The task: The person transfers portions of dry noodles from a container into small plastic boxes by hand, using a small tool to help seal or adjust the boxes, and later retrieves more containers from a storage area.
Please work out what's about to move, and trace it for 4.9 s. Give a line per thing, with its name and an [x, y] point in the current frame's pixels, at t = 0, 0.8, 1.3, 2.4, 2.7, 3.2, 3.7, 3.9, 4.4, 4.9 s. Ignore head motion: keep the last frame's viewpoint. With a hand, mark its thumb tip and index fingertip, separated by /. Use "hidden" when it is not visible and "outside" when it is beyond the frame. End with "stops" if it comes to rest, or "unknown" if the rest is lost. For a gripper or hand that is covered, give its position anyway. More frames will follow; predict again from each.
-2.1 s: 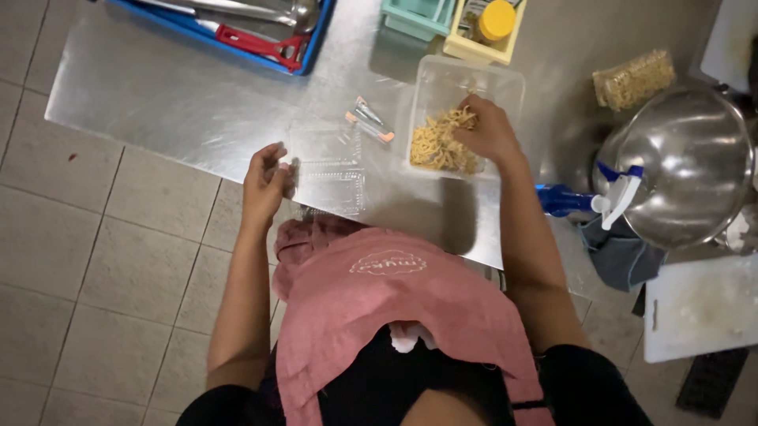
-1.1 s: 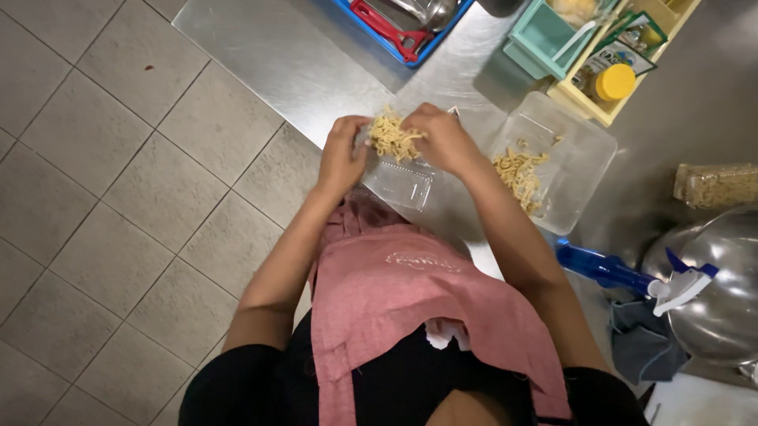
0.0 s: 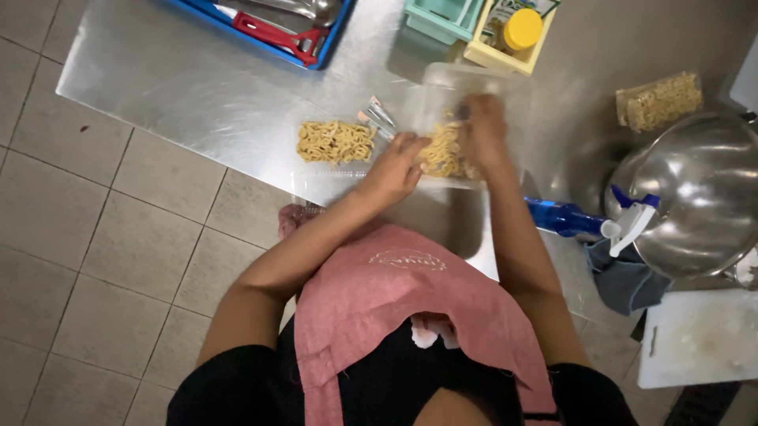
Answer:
small clear clamshell box: [334, 156] [334, 156] [334, 156] [334, 156] [340, 153] [340, 153] [336, 149] [335, 147] [330, 147] [345, 146]
bunch of dry yellow noodles: [335, 141] [335, 141] [335, 141] [335, 141] [335, 137] [335, 137] [332, 129] [330, 128] [326, 125] [347, 129]
left hand: [419, 166]/[429, 137] [418, 165]/[428, 131] [419, 166]/[426, 127] [329, 130]/[335, 113] [295, 120]/[300, 108] [329, 164]/[318, 130] [319, 169]/[318, 159] [320, 172]/[318, 162] [314, 143]/[309, 134] [410, 188]/[419, 163]
right hand: [465, 125]/[471, 101] [452, 114]/[460, 94] [467, 158]/[476, 145] [440, 137]/[433, 125] [344, 139]/[335, 123] [355, 136]/[335, 123] [335, 162]/[333, 154] [338, 145]/[339, 141] [337, 132]/[331, 121] [440, 127]/[427, 110]

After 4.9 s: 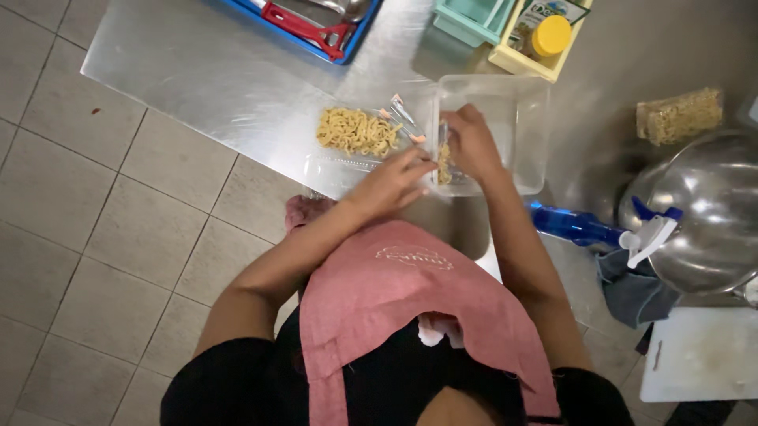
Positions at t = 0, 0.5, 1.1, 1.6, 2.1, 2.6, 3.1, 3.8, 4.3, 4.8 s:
small clear clamshell box: [355, 146] [355, 146] [355, 146] [355, 146] [355, 146] [355, 146] [355, 146] [370, 149] [372, 146] [375, 144]
bunch of dry yellow noodles: [358, 131] [358, 131] [358, 131] [358, 131] [358, 131] [358, 131] [358, 131] [375, 136] [377, 131] [382, 129]
left hand: [423, 192]/[434, 167] [444, 202]/[447, 176] [448, 206]/[449, 181] [448, 204]/[451, 175] [447, 204]/[450, 173] [452, 205]/[453, 163] [389, 146]/[385, 131] [378, 153]/[374, 122] [366, 130]/[365, 115] [371, 133]/[373, 119]
right hand: [455, 133]/[443, 116] [506, 154]/[500, 140] [462, 178]/[451, 176] [458, 179]/[452, 171] [449, 194]/[446, 177] [449, 181]/[447, 176] [467, 151]/[454, 145] [390, 127]/[370, 115] [395, 138]/[391, 126] [431, 122]/[432, 118]

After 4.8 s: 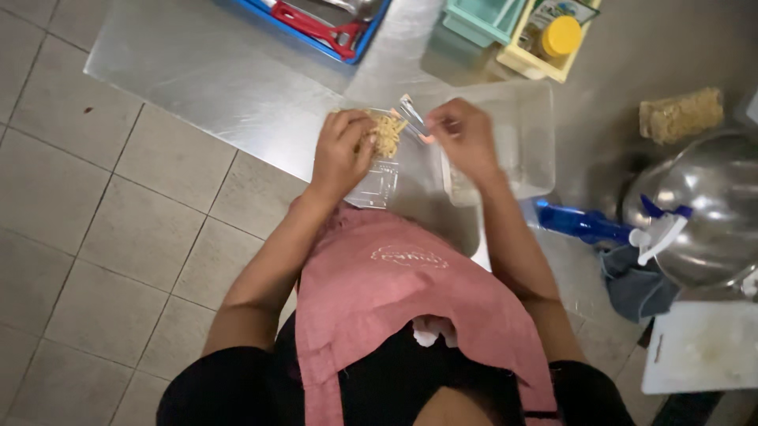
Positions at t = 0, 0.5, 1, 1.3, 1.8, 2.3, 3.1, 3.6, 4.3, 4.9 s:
small clear clamshell box: [374, 149] [362, 144] [362, 144] [362, 144] [362, 144] [362, 144] [362, 144] [362, 144] [357, 133] [349, 133]
large translucent plastic container: [499, 142] [498, 128] [521, 141] [516, 132] [516, 129] [505, 126] [513, 141] stops
bunch of dry yellow noodles: [381, 134] [366, 127] [366, 127] [366, 127] [366, 127] [366, 127] [366, 127] [366, 127] [354, 114] [345, 115]
left hand: [370, 138]/[372, 124] [453, 174]/[457, 156] [452, 170]/[463, 153] [450, 168]/[463, 152] [455, 167]/[467, 151] [454, 165]/[463, 146] [459, 172]/[465, 158] [464, 146]/[470, 136] [343, 135]/[339, 108] [320, 137]/[329, 110]
right hand: [432, 125]/[432, 121] [461, 170]/[450, 163] [470, 179]/[457, 173] [480, 171]/[471, 164] [456, 171]/[456, 165] [454, 174]/[454, 168] [469, 163]/[462, 158] [477, 139]/[471, 132] [379, 126]/[374, 108] [382, 126]/[371, 112]

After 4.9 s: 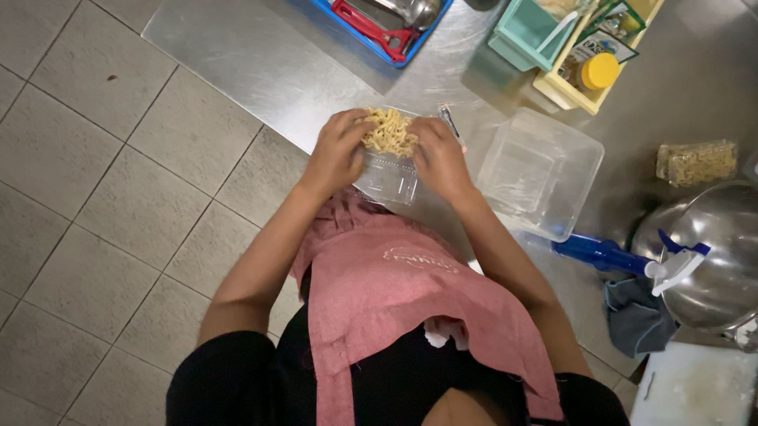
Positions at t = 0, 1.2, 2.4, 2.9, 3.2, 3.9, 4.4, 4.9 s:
small clear clamshell box: [388, 150] [394, 143] [402, 161] [407, 180] [413, 182] [423, 193] [425, 195] [428, 200]
small metal stapler with pink tips: [449, 121] hidden [455, 130] [448, 164] [450, 172] [458, 184] stops
bunch of dry yellow noodles: [388, 133] [394, 145] [402, 164] [407, 186] [412, 189] [421, 198] [422, 200] [426, 205]
left hand: [358, 148]/[372, 125] [382, 133]/[369, 113] [391, 142]/[390, 131] [418, 159]/[421, 147] [425, 165]/[428, 152] [437, 176]/[442, 160] [441, 180]/[447, 162] [443, 182]/[448, 164]
right hand: [419, 147]/[413, 132] [419, 133]/[421, 119] [455, 130]/[445, 119] [451, 155]/[433, 156] [453, 172]/[439, 167] [451, 192]/[447, 186] [452, 194]/[449, 186] [456, 198]/[451, 189]

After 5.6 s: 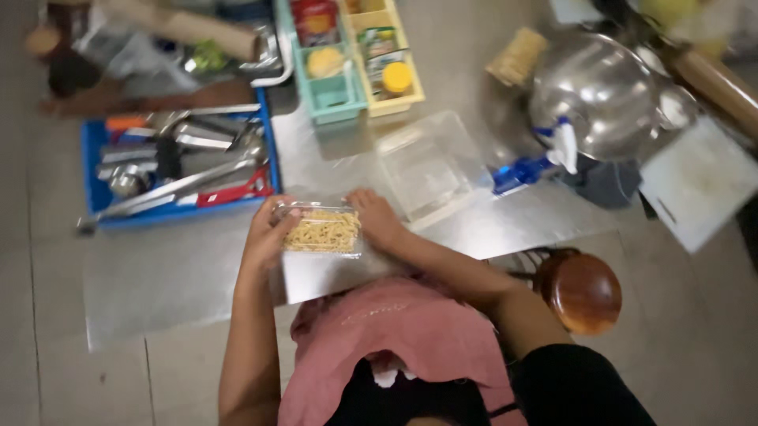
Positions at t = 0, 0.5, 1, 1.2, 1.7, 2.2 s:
small clear clamshell box: [321, 228] [411, 165] [564, 54] [580, 41] [587, 39] [577, 60]
bunch of dry yellow noodles: [321, 231] [410, 166] [564, 54] [580, 41] [587, 39] [577, 60]
large steel mixing bowl: [596, 97] [596, 97] [596, 97] [596, 97] [647, 111] [756, 86]
left hand: [296, 212]/[294, 201] [382, 155]/[376, 141] [546, 51]/[534, 44] [562, 38]/[551, 31] [573, 51]/[570, 23] [582, 51]/[553, 49]
right hand: [353, 214]/[348, 199] [429, 246]/[429, 231] [735, 186]/[743, 182] [696, 139]/[713, 122] [624, 164]/[634, 133] [665, 156]/[682, 142]

